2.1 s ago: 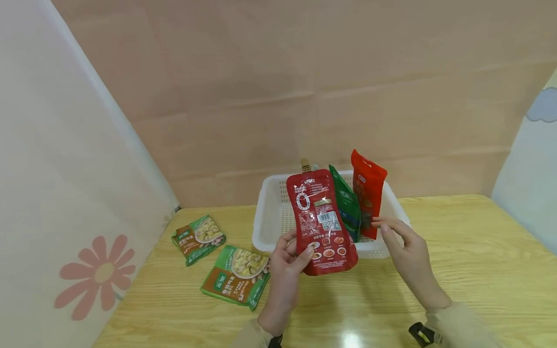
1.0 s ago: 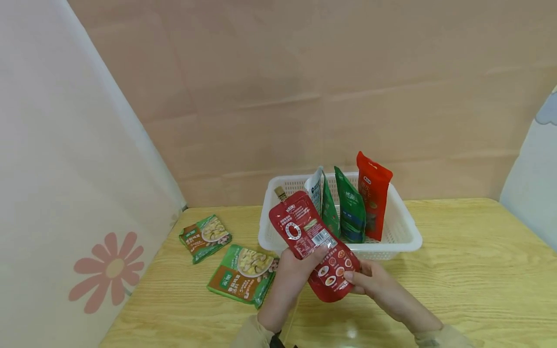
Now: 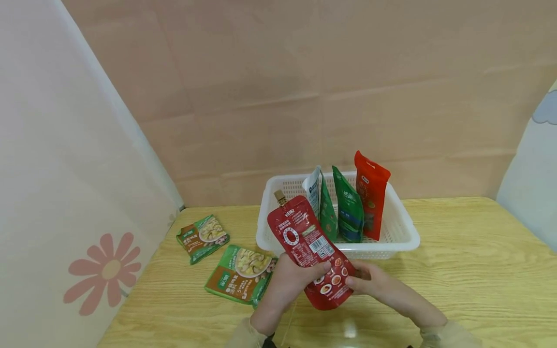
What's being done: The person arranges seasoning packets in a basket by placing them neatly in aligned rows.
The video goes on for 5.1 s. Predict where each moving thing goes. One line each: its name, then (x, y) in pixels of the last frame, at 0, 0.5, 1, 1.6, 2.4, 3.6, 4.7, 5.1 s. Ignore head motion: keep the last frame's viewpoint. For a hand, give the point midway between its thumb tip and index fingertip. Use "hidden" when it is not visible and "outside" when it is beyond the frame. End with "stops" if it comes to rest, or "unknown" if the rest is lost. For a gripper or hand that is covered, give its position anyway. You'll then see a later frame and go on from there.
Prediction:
dark red spouted sauce pouch: (312, 251) (309, 251) (307, 250) (291, 218) (277, 187) (283, 198) (293, 208) (298, 208)
left hand: (331, 256) (327, 256) (325, 256) (310, 227) (290, 192) (289, 202) (298, 209) (300, 210)
right hand: (346, 271) (368, 253) (375, 258) (376, 257) (374, 256) stops

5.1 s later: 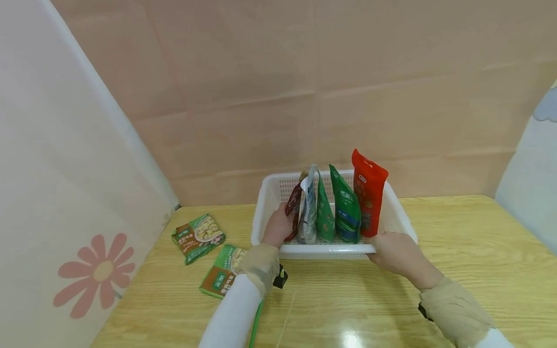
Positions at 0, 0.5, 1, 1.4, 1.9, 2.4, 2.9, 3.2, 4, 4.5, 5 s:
left hand: (297, 209) (295, 212) (295, 214) (293, 216) (296, 219) (295, 215) (294, 215) (295, 216) (291, 208) (292, 198) (294, 199)

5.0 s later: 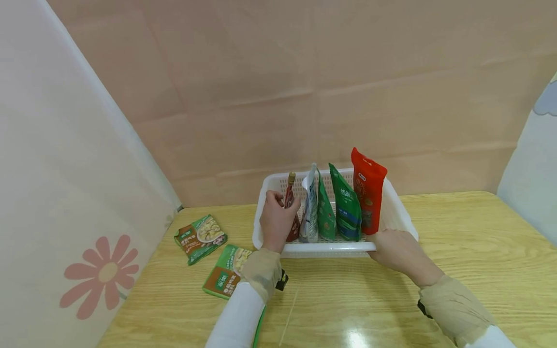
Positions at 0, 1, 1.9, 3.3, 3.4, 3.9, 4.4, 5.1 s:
green and brown soup mix packet: (229, 271) (229, 271) (229, 271) (229, 271) (229, 271) (239, 276) (240, 278) (245, 283)
left hand: (295, 198) (279, 204) (279, 222) (245, 284) (246, 285) (241, 299) (240, 304) (234, 304)

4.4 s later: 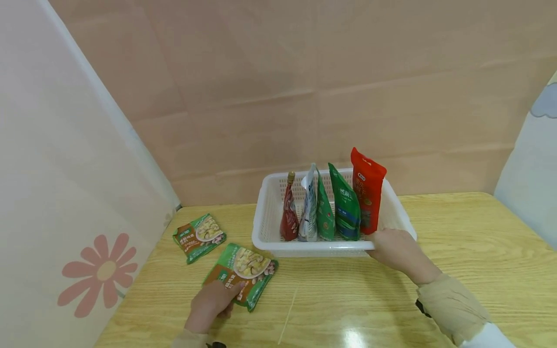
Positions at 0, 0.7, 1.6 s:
green and brown soup mix packet: (241, 276) (245, 281) (232, 267)
left hand: (239, 303) (233, 303) (220, 277)

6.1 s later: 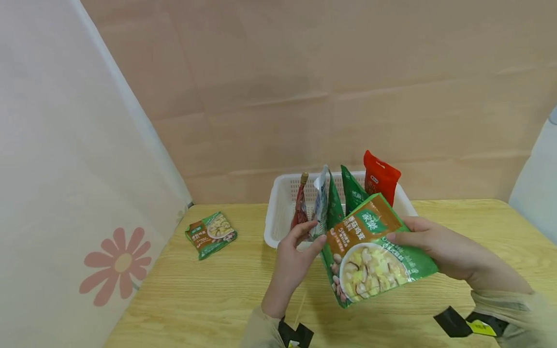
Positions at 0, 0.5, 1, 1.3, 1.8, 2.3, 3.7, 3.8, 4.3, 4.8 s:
green and brown soup mix packet: (374, 253) (375, 227) (364, 228) (357, 233) (355, 237) (348, 231) (282, 205) (277, 205) (276, 189) (284, 182)
left hand: (330, 232) (358, 252) (333, 242) (329, 240) (334, 239) (327, 235) (287, 222) (282, 220) (282, 210) (286, 199)

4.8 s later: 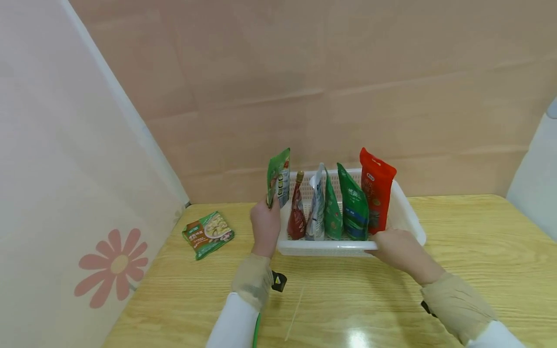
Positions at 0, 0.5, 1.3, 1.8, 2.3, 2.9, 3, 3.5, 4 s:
green and brown soup mix packet: (279, 181) (284, 188) (293, 195) (295, 199) (295, 203) stops
left hand: (281, 198) (286, 201) (293, 213) (297, 215) (298, 227) (300, 216) stops

